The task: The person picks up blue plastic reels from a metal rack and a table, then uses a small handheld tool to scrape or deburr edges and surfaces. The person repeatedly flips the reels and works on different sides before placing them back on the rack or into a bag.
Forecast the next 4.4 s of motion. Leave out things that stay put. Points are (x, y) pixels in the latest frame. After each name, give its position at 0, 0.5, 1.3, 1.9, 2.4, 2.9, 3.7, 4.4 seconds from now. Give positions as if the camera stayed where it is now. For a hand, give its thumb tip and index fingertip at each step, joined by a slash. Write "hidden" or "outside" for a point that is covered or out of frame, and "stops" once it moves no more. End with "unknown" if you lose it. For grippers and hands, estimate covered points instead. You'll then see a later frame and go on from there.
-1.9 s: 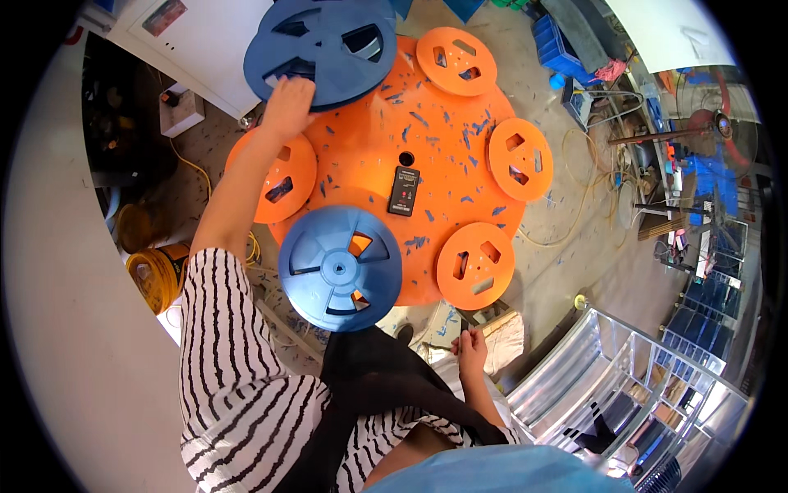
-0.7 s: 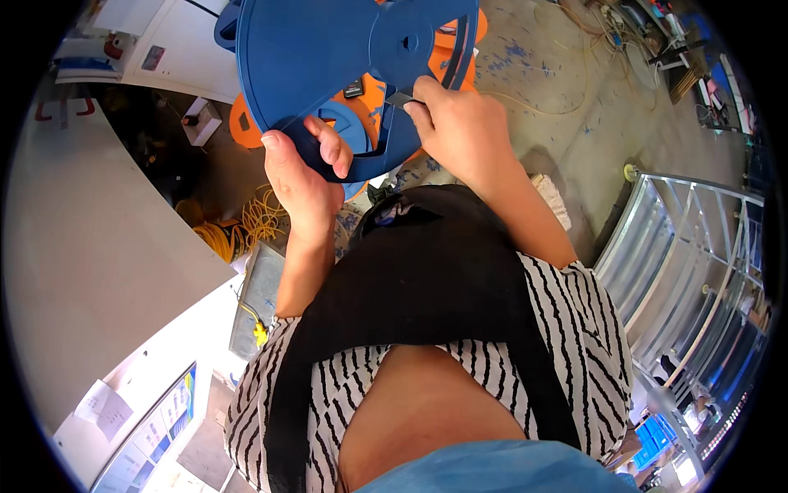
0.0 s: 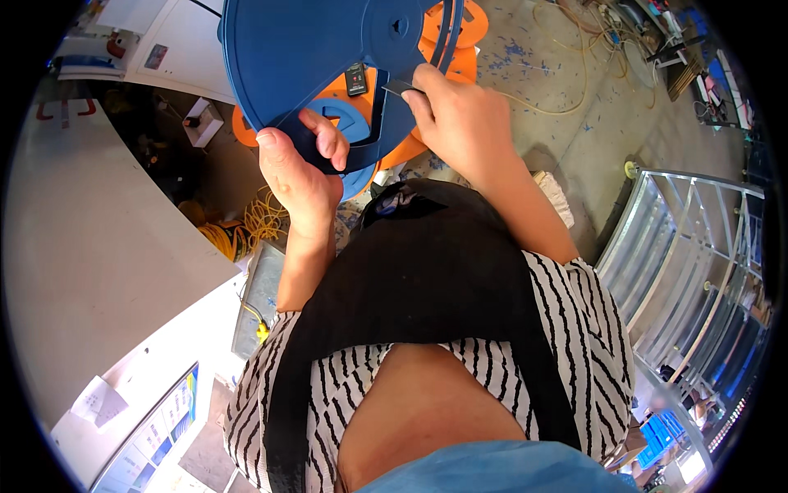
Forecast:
blue plastic reel: (363, 39) (362, 59) (362, 49) (353, 47) (407, 67) (392, 68) (350, 54) (351, 69)
small scraper knife: (404, 90) (394, 122) (387, 131) (445, 80) (506, 36) (466, 58) (559, 82) (415, 92)
left hand: (254, 138)/(314, 118) (256, 142)/(314, 127) (238, 132)/(301, 118) (231, 130)/(258, 130) (274, 128)/(299, 137) (238, 140)/(280, 129) (197, 192)/(254, 170) (220, 203)/(272, 167)
right hand: (411, 96)/(428, 96) (403, 131)/(417, 127) (395, 133)/(410, 131) (518, 83)/(513, 79) (504, 34)/(498, 29) (468, 56)/(466, 51) (572, 60)/(563, 51) (396, 49)/(393, 85)

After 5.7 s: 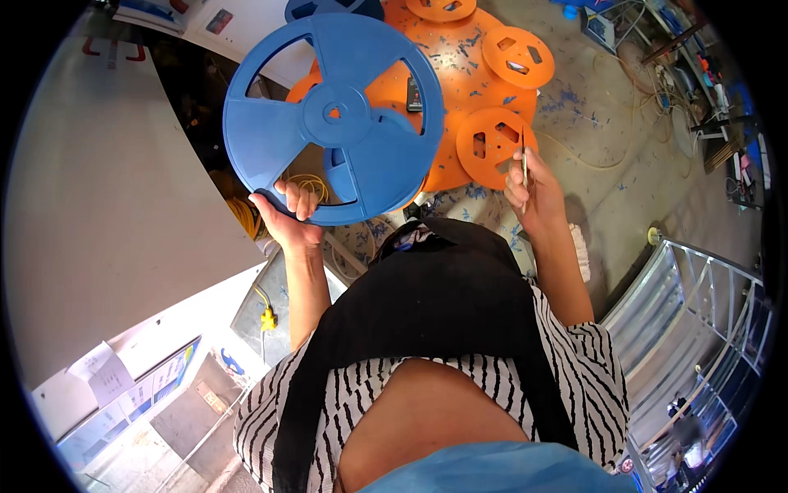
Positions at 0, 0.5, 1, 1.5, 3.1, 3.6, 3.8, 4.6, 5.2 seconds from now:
blue plastic reel: (334, 115) (503, 138) (613, 365) hidden hidden hidden hidden hidden hidden
small scraper knife: (523, 160) (587, 211) (584, 232) (581, 247) (461, 18) (583, 49) (575, 49) (514, 3) outside
left hand: (252, 190)/(286, 184) (416, 103)/(432, 131) (635, 217)/(622, 231) (408, 128)/(408, 128) (359, 19)/outside (464, 4)/outside outside outside outside
right hand: (534, 148)/(521, 153) (581, 215)/(578, 211) (566, 403)/(572, 395) (576, 239)/(575, 241) (446, 23)/(452, 28) (548, 29)/(559, 35) (530, 24)/(548, 31) outside outside

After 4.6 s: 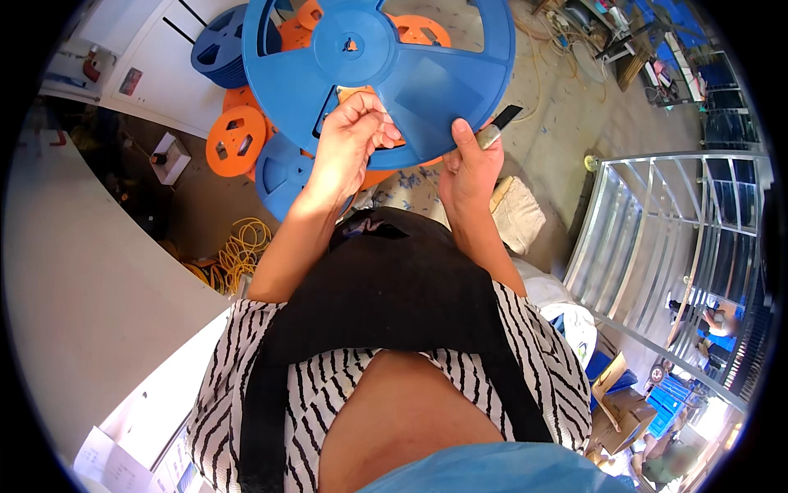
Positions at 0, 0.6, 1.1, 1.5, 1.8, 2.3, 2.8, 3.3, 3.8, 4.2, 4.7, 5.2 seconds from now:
blue plastic reel: (366, 49) (357, 49) (377, 69) (410, 105) (417, 122) (423, 133) (427, 133) (424, 126) (369, 97) (313, 92) (291, 110) (293, 118)
small scraper knife: (495, 128) (493, 127) (517, 150) (486, 153) (453, 158) (461, 171) (475, 171) (473, 156) (436, 137) (417, 142) (407, 194) (404, 202)
left hand: (384, 108)/(387, 110) (377, 109)/(380, 117) (354, 116)/(324, 36) (359, 134)/(342, 53) (357, 148)/(352, 70) (356, 150)/(367, 75) (363, 145)/(373, 69) (366, 141)/(374, 64) (381, 105)/(384, 63) (383, 122)/(398, 94) (387, 146)/(410, 115) (390, 153)/(411, 122)
right hand: (459, 120)/(468, 116) (455, 122)/(462, 113) (475, 143)/(488, 140) (457, 138)/(460, 145) (455, 149)/(456, 169) (472, 171)/(476, 182) (486, 169)/(482, 178) (485, 156)/(482, 168) (436, 142)/(433, 144) (420, 144)/(432, 145) (421, 196)/(440, 194) (418, 205)/(436, 203)

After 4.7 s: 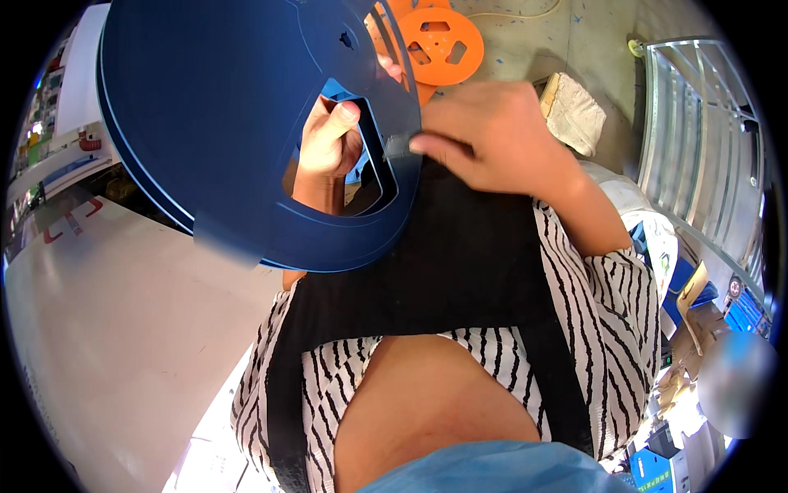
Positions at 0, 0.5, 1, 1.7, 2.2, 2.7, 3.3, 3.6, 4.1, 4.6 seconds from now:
blue plastic reel: (283, 86) (287, 96) (280, 83) (278, 89) (277, 98) (289, 94) (222, 136) (293, 127) (328, 130) (342, 117)
small scraper knife: (406, 145) (409, 154) (407, 142) (397, 20) (377, 36) (400, 24) (471, 80) (484, 107) (473, 111) (486, 140)
left hand: (353, 105)/(384, 52) (361, 111)/(389, 58) (331, 106)/(379, 50) (289, 121)/(329, 63) (285, 124)/(324, 67) (288, 115)/(331, 63) (237, 144)/(267, 91) (313, 139)/(289, 143) (344, 134)/(312, 136) (214, 79)/(207, 73)
right hand: (423, 142)/(446, 132) (425, 152)/(447, 143) (425, 119)/(444, 117) (406, 26)/(351, 28) (374, 34)/(365, 42) (404, 20)/(388, 25) (470, 64)/(464, 68) (482, 92)/(480, 98) (472, 106)/(472, 112) (485, 131)/(486, 137)

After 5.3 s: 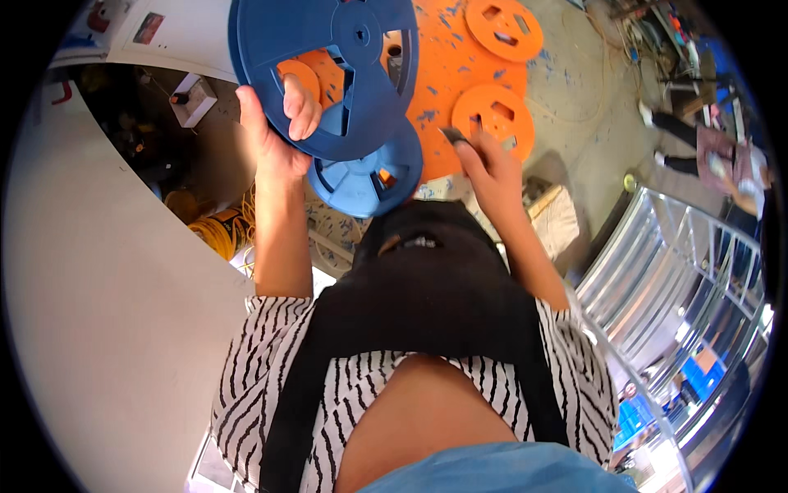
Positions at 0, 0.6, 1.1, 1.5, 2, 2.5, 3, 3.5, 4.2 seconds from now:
blue plastic reel: (335, 52) (462, 126) (486, 155) (485, 151) (469, 118) (498, 131) (513, 151) (534, 148) (524, 161)
small scraper knife: (458, 138) (490, 180) (494, 219) (507, 197) (613, 204) (603, 192) (603, 198) (606, 218) (608, 255)
left hand: (236, 89)/(292, 74) (433, 223)/(482, 194) (459, 235)/(502, 205) (454, 245)/(499, 215) (319, 228)/(394, 215) (361, 205)/(397, 224) (401, 212)/(439, 239) (314, 254)/(442, 270) (387, 336)/(464, 291)
right hand: (459, 148)/(465, 151) (496, 180)/(506, 177) (499, 222)/(512, 226) (511, 203)/(524, 208) (610, 209)/(597, 209) (604, 195)/(596, 188) (601, 202)/(595, 192) (585, 198)/(579, 188) (627, 224)/(603, 243)

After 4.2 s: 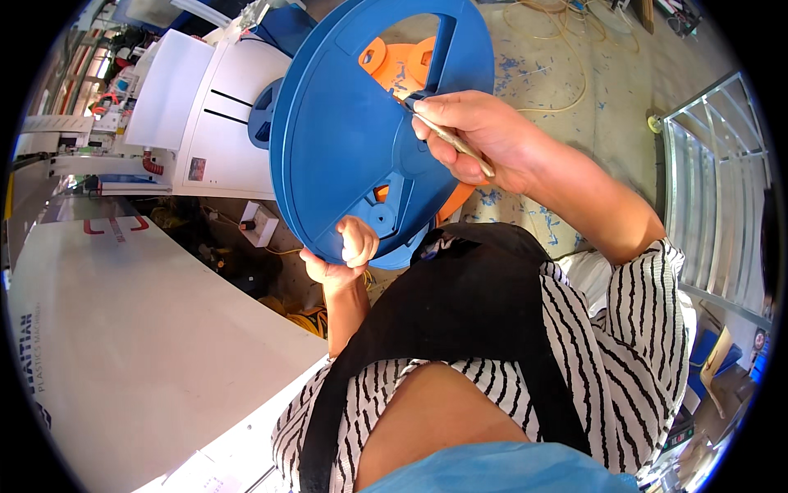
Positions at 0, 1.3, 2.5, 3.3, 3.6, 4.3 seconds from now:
blue plastic reel: (388, 136) (363, 127) (396, 229) (380, 227) stops
blue plastic reel: (262, 115) (262, 115) (262, 115) (267, 122) (269, 145) (410, 185)
small scraper knife: (446, 136) (501, 103) (500, 210) (494, 222) (481, 199) (454, 133)
left hand: (288, 259)/(343, 226) (258, 228)/(296, 205) (450, 243)/(432, 235) (284, 150)/(279, 144) (314, 153)/(300, 153) (471, 215)/(443, 208)
right hand: (418, 102)/(424, 131) (485, 67)/(476, 91) (496, 188)/(492, 199) (493, 204)/(490, 212) (481, 183)/(477, 193) (444, 108)/(430, 115)

